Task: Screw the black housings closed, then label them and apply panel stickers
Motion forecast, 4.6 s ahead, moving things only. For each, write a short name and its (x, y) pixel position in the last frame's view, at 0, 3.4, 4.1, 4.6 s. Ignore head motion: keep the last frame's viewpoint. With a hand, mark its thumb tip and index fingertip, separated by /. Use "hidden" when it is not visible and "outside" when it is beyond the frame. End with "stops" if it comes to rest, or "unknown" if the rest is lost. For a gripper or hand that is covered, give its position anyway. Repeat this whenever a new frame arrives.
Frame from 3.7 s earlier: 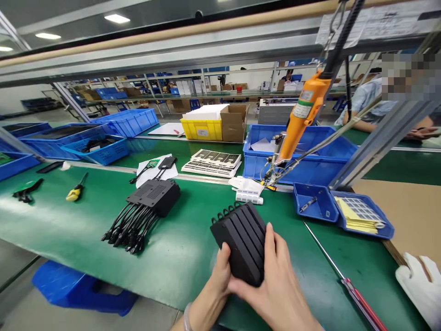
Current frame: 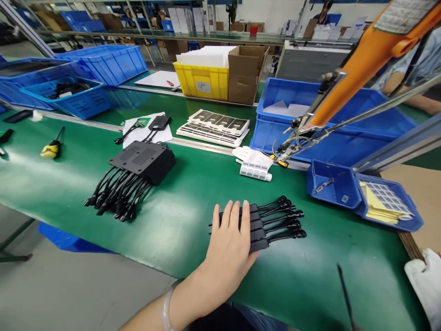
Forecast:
bunch of black housings with cables: (243, 228) (250, 246) (262, 235) (246, 230)
left hand: (256, 251)/(249, 203) (249, 298)/(211, 203) (254, 294)/(222, 199) (232, 198)/(252, 201)

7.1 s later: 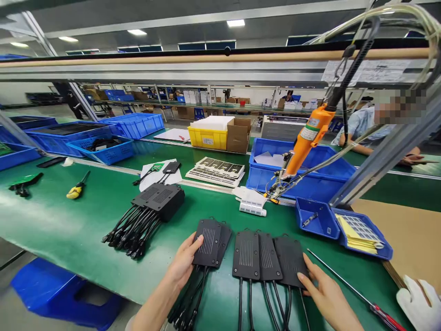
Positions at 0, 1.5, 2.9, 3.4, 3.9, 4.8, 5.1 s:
bunch of black housings with cables: (248, 255) (231, 251) (241, 252) stops
curled white label sheet: (253, 209) (253, 209) (237, 220) stops
right hand: (297, 269)/(299, 253) (279, 278)/(284, 248) (242, 223)/(243, 222) (244, 221)/(242, 219) (246, 221)/(245, 220) (241, 222)/(238, 215) (241, 229)/(238, 223)

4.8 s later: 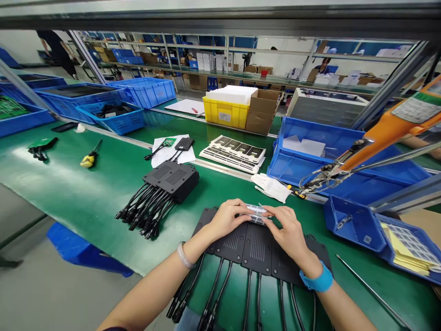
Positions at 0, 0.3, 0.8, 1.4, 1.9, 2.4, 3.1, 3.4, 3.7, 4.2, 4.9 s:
curled white label sheet: (257, 213) (258, 214) (256, 203) (256, 203) (256, 203) (256, 203) (256, 203) (256, 203) (256, 203) (256, 203) (266, 216)
small white label: hidden hidden (261, 251) (261, 251) (263, 243) (293, 276) (288, 278) stops
left hand: (251, 217)/(255, 214) (251, 216)/(254, 210) (251, 294)/(253, 270) (260, 314)/(256, 272) (262, 313)/(258, 271) (268, 288)/(262, 264) (287, 329)/(284, 278) outside/(288, 280) outside/(288, 279) (262, 225)/(264, 214) (263, 221)/(265, 214)
right hand: (265, 218)/(261, 209) (266, 226)/(263, 219) (261, 260)/(263, 253) (261, 261)/(265, 254) (266, 257)/(267, 247) (295, 267)/(296, 275) (291, 270)/(291, 275) (291, 271)/(291, 275) (299, 273)/(294, 268) (322, 282)/(306, 263) (270, 219)/(270, 216)

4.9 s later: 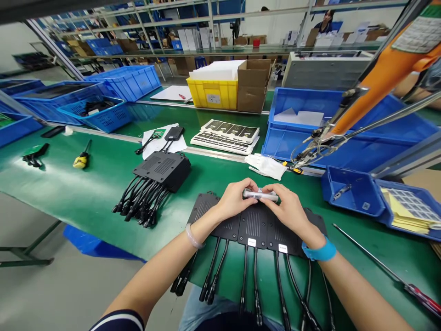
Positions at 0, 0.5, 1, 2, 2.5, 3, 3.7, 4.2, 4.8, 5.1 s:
small white label: hidden hidden hidden hidden (309, 228) (316, 255) (317, 255) (317, 256) stops
small white label: hidden hidden hidden (259, 179) (311, 212) (320, 239) (324, 244) (324, 245) (353, 236) (291, 235)
left hand: (256, 200)/(257, 193) (255, 193)/(256, 194) (255, 190)/(256, 192) (260, 199)/(258, 193) (261, 212)/(268, 194) (312, 294)/(306, 252) (321, 306)/(311, 254) (324, 313)/(319, 260) (336, 306)/(317, 254) (289, 292)/(283, 247)
right hand: (263, 197)/(262, 193) (265, 193)/(264, 193) (265, 193)/(263, 191) (261, 190)/(259, 183) (314, 221)/(312, 215) (319, 248)/(325, 244) (322, 250)/(328, 248) (322, 251)/(328, 248) (359, 241)/(356, 240) (296, 233)/(296, 238)

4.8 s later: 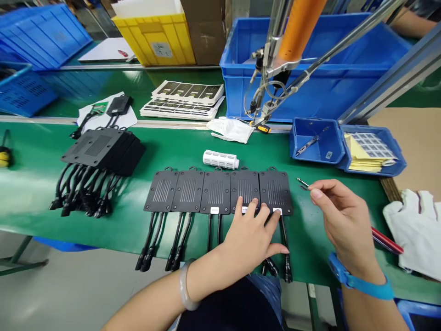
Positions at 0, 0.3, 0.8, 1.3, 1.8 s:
small white label: (305, 188) (242, 198) (181, 200) (183, 211) (185, 211)
left hand: (288, 251)/(277, 210) (242, 250)/(239, 211) (187, 238)/(179, 208) (174, 232)/(174, 215) (182, 240)/(177, 215)
right hand: (310, 191)/(308, 191) (244, 196)/(248, 201) (182, 197)/(187, 201) (184, 204)/(189, 211) (187, 204)/(191, 209)

